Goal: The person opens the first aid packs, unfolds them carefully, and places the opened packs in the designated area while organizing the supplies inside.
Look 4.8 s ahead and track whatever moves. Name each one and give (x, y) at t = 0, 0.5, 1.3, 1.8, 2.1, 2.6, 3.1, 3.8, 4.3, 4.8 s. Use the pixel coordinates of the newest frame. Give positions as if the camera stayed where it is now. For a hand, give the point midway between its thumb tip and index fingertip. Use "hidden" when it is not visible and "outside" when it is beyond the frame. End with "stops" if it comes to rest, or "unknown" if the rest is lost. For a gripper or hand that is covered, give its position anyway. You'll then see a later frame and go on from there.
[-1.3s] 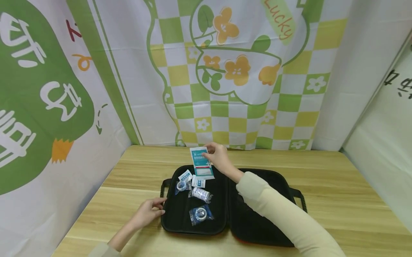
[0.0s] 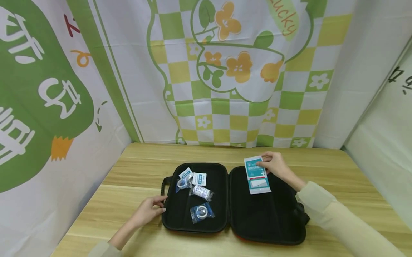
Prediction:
teal and white flat dressing packet: (257, 175) (277, 180) (282, 185) (274, 186) (269, 188) (260, 189) (259, 189) (257, 188) (256, 185) (256, 185)
right hand: (260, 159) (279, 164) (287, 173) (280, 176) (276, 178) (270, 179) (269, 178) (268, 178) (270, 175) (257, 172)

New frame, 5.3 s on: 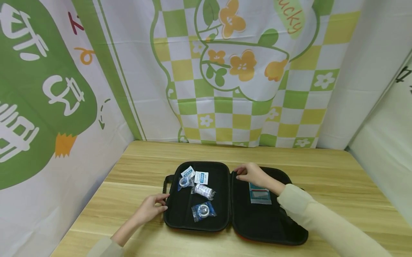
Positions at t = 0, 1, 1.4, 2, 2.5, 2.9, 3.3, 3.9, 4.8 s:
wrapped white bandage roll: (204, 191) (204, 191) (203, 191) (204, 192) (208, 189) (213, 188) (220, 187) (238, 190) (274, 197)
right hand: (238, 173) (211, 186) (206, 189) (206, 192) (209, 190) (213, 188) (221, 188) (239, 189) (274, 197)

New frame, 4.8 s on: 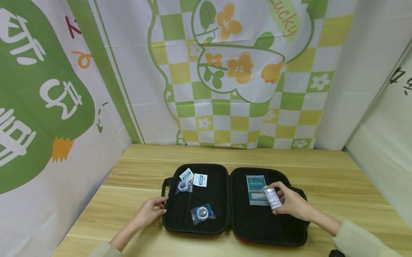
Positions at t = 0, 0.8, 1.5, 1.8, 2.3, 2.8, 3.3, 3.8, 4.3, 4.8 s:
wrapped white bandage roll: (273, 198) (288, 213) (284, 217) (283, 219) (278, 220) (271, 220) (267, 221) stops
right hand: (272, 198) (285, 212) (282, 215) (281, 216) (280, 215) (279, 212) (277, 215) (277, 214) (288, 203) (295, 203)

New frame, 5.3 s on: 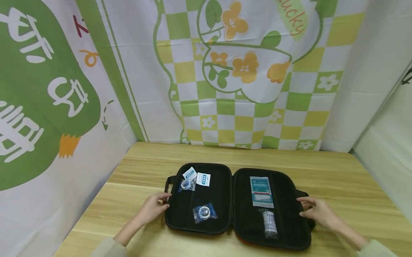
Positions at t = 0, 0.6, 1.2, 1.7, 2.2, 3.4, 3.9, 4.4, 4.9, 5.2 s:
tape roll in blue wrapper: (205, 213) (205, 213) (204, 212) (204, 212) (200, 208) (177, 206) (180, 209) (185, 212) (190, 213) (190, 213)
left hand: (174, 199) (197, 203) (209, 213) (207, 211) (203, 206) (181, 204) (184, 208) (190, 210) (192, 210) (189, 208)

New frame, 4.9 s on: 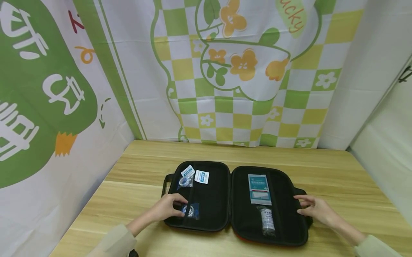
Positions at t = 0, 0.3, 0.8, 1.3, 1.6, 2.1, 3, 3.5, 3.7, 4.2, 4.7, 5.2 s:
tape roll in blue wrapper: (189, 211) (188, 211) (194, 213) (199, 216) stops
tape roll in clear bluish wrapper: (184, 181) (184, 181) (184, 181) (184, 181) (184, 181) (184, 181) (184, 182) (184, 183) (185, 182) (181, 185) (177, 189) (181, 191)
left hand: (190, 208) (187, 206) (190, 208) (192, 209) (192, 208) (187, 189) (187, 182) (188, 182) (188, 182) (184, 185) (181, 189) (184, 191)

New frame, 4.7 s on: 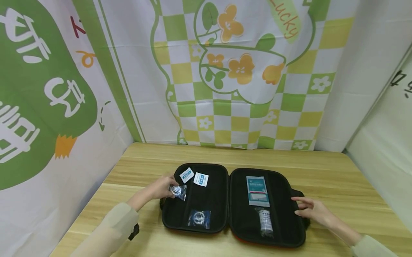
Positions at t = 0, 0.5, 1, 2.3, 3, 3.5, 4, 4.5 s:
tape roll in clear bluish wrapper: (176, 191) (179, 193) (183, 196) (188, 197) (189, 197) (191, 197) (192, 197) (195, 196)
left hand: (179, 190) (183, 193) (187, 196) (190, 192) (190, 194) (191, 194) (193, 194) (195, 193)

